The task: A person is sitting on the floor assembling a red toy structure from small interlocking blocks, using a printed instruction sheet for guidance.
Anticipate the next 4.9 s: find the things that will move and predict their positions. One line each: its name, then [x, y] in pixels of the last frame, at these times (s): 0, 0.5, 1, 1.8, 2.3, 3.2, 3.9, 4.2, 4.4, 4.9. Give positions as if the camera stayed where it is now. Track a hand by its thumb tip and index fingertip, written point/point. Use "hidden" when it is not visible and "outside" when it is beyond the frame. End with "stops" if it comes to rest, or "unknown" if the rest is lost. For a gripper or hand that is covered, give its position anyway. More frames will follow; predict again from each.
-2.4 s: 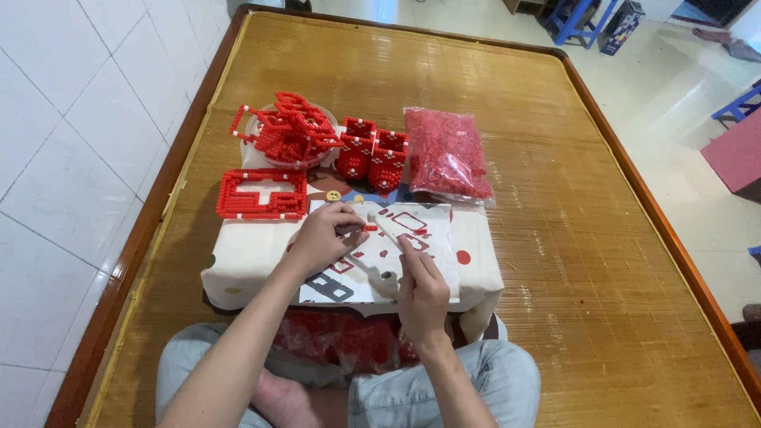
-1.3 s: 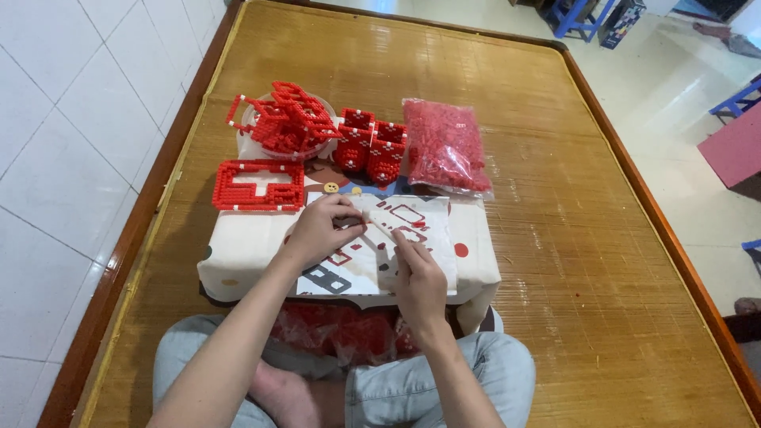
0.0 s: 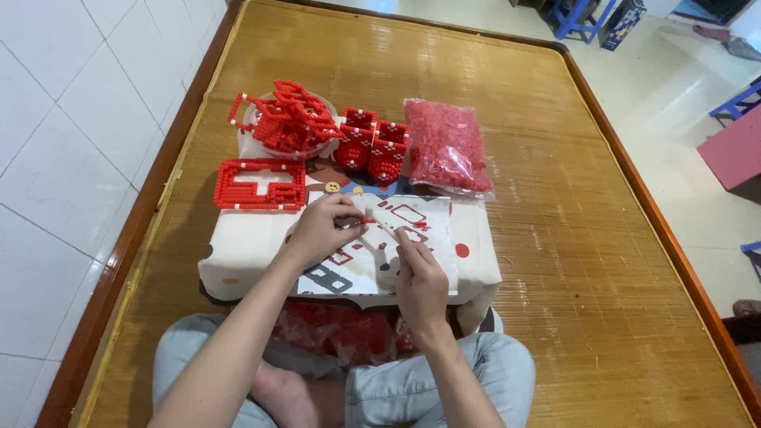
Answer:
small white mallet: [392, 234] [393, 238] [461, 231] [451, 217] [467, 251] stops
short red block strip assembly: [365, 220] [363, 221] [363, 215] [359, 212] [355, 215] [353, 214] [355, 211] stops
left hand: [364, 231]/[364, 220] [365, 233]/[364, 221] [362, 227]/[361, 215] [356, 223]/[363, 212] [352, 225]/[358, 217] [350, 223]/[354, 217] [356, 221]/[358, 213] [353, 216]/[357, 211] [353, 215]/[357, 210] [352, 213]/[359, 202]
right hand: [401, 251]/[397, 227] [399, 254]/[395, 230] [468, 245]/[471, 225] [425, 230]/[425, 216] [421, 219]/[412, 211] [437, 207]/[443, 197] [445, 208]/[444, 205] [445, 206]/[445, 203] [446, 206]/[444, 205] [430, 217]/[429, 189]

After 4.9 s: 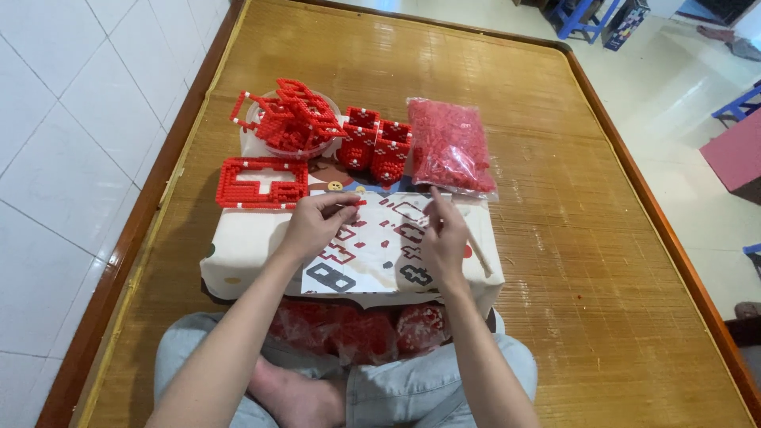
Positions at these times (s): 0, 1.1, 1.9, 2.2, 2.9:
small red block piece: hidden [410, 216] [387, 211] [364, 208] [363, 209]
right hand: [433, 215]/[431, 187] [404, 223]/[405, 209] [383, 214]/[389, 205] [364, 212]/[368, 202] [363, 213]/[368, 203]

